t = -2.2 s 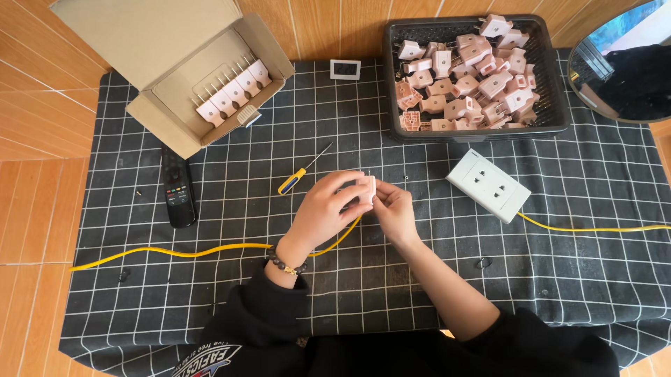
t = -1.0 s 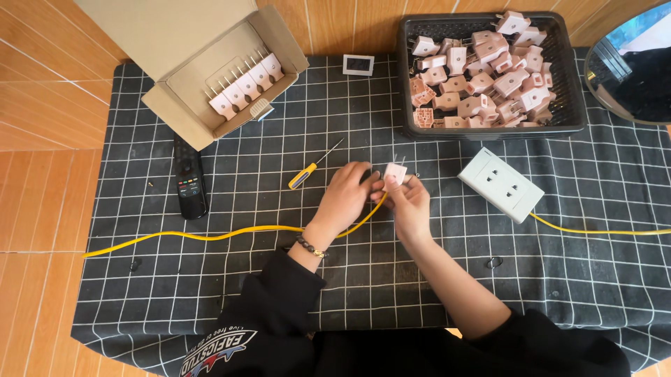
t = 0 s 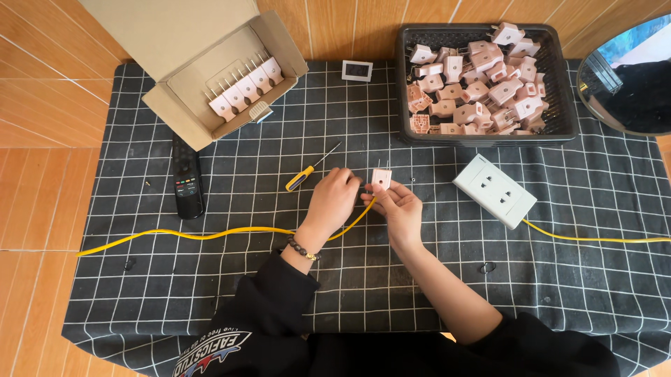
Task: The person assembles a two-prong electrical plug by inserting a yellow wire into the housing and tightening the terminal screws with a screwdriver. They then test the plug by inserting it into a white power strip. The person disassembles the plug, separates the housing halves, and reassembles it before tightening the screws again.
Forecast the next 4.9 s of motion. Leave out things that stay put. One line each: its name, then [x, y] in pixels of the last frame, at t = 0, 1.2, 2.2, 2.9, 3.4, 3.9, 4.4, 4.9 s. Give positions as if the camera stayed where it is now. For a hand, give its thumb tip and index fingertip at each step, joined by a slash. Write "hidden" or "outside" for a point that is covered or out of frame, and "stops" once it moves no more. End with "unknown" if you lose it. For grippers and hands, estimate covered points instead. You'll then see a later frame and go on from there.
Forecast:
pink two-prong plug with yellow cord: [382, 179] [374, 184] [353, 174] [374, 189] [367, 182] [371, 182] [377, 174] [383, 172]
yellow-handled screwdriver: [308, 171] [308, 171] [308, 171] [308, 171] [308, 171] [308, 171] [308, 169] [336, 175]
left hand: [353, 188]/[357, 184] [367, 189]/[371, 188] [357, 176]/[354, 166] [373, 191]/[375, 177] [369, 186]/[370, 173] [369, 186]/[368, 173] [301, 184]/[301, 157] [335, 180]/[338, 170]
right hand: [374, 186]/[375, 179] [368, 193]/[372, 182] [411, 181]/[411, 177] [373, 187]/[372, 188] [382, 184]/[367, 183] [369, 189]/[367, 177] [373, 182]/[371, 172] [378, 179]/[376, 171]

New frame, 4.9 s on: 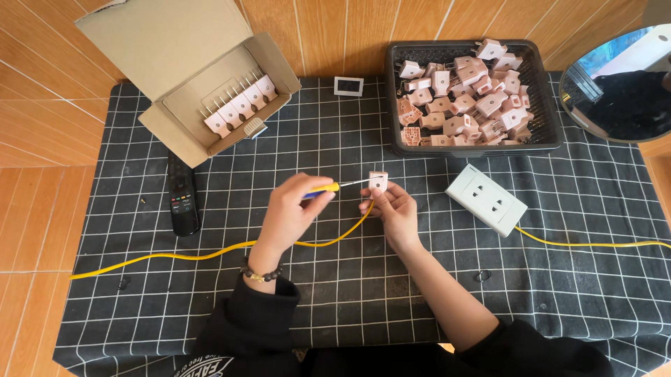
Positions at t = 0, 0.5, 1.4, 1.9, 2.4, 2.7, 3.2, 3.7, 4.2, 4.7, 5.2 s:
yellow-handled screwdriver: [333, 187] [336, 197] [338, 200] [339, 197] [333, 200] [336, 199] [341, 203] [342, 202] [338, 193] [342, 199] [344, 202]
left hand: [333, 192]/[336, 182] [336, 199]/[336, 195] [336, 206]/[337, 204] [340, 201]/[340, 195] [334, 201]/[332, 198] [337, 204]/[334, 199] [343, 205]/[336, 206] [345, 208]/[344, 198] [338, 200]/[337, 191] [339, 208]/[342, 200] [343, 210]/[344, 203]
right hand: [375, 189]/[372, 182] [374, 189]/[377, 184] [372, 192]/[379, 190] [373, 191]/[383, 190] stops

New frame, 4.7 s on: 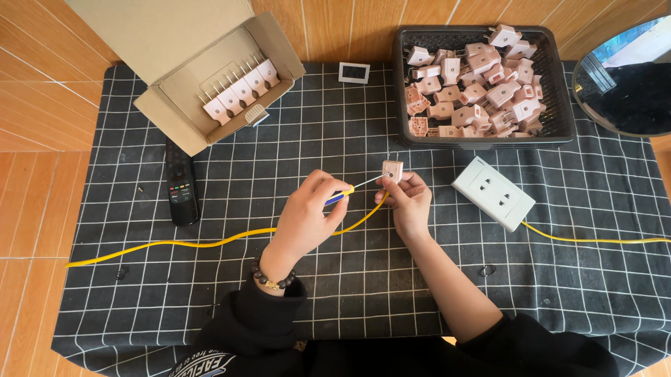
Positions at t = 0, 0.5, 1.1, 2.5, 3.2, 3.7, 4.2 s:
left hand: [345, 199]/[348, 190] [349, 201]/[350, 193] [361, 205]/[355, 200] [348, 188]/[341, 157] [345, 186]/[344, 160] [344, 183]/[332, 150] [339, 181]/[335, 156]

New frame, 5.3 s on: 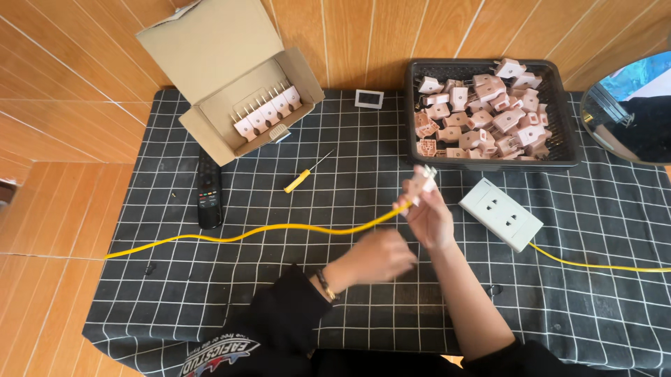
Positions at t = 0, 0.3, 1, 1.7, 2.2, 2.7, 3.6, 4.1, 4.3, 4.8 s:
pink two-prong plug with yellow cord: [421, 183] [393, 198] [367, 186] [369, 194] [373, 198] stops
white power strip: [501, 214] [501, 214] [501, 214] [382, 203] [386, 204] stops
left hand: [412, 264]/[412, 263] [382, 218]/[393, 204] [367, 199]/[366, 180] [377, 200]/[374, 191] [376, 202]/[378, 191] [380, 203]/[380, 198] [377, 221]/[378, 186] [379, 222]/[376, 172] [378, 221]/[377, 179] [380, 220]/[378, 178]
right hand: [424, 189]/[415, 170] [395, 192]/[385, 204] [465, 229]/[517, 191] [378, 229]/[389, 179] [315, 296]/[287, 294] outside [389, 230]/[410, 170] [390, 226]/[406, 170] [390, 228]/[394, 182] [392, 226]/[397, 181]

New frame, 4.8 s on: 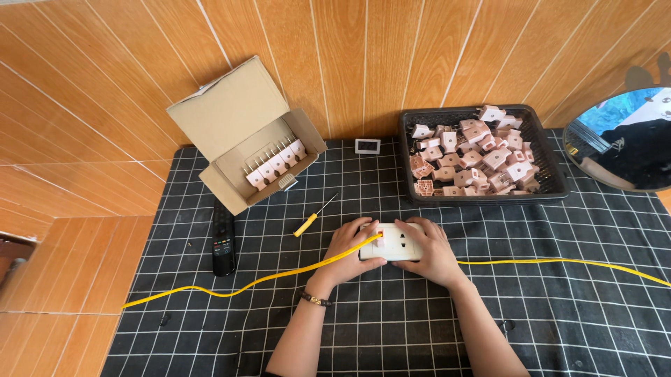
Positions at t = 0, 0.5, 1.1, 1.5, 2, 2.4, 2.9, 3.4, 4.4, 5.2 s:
left hand: [384, 262]/[379, 221] [384, 262]/[376, 218] [383, 261]/[374, 215] [383, 262]/[375, 218] [383, 261]/[375, 218] [383, 263]/[373, 217] [383, 261]/[373, 216] [384, 261]/[373, 216] [384, 262]/[374, 219] [383, 262]/[364, 207]

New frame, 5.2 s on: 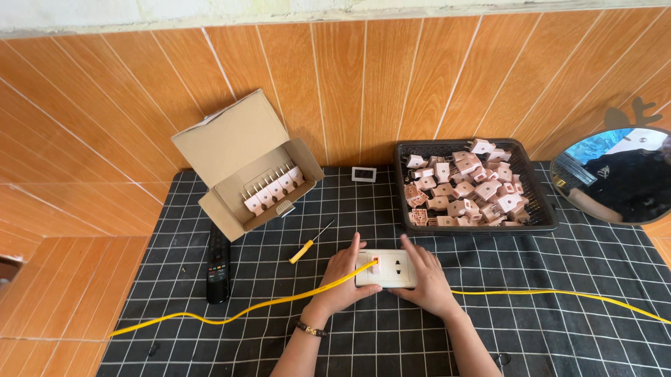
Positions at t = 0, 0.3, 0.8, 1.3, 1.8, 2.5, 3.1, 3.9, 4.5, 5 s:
pink two-prong plug with yellow cord: [374, 265] [374, 265] [374, 265] [374, 265] [374, 265] [374, 265] [374, 265] [374, 265] [367, 266] [387, 271]
left hand: [379, 290]/[360, 235] [379, 290]/[361, 235] [379, 289]/[359, 234] [379, 289]/[359, 234] [379, 289]/[361, 235] [378, 287]/[369, 247] [378, 289]/[370, 247] [378, 290]/[370, 250] [373, 271]/[374, 259] [395, 277]/[390, 267]

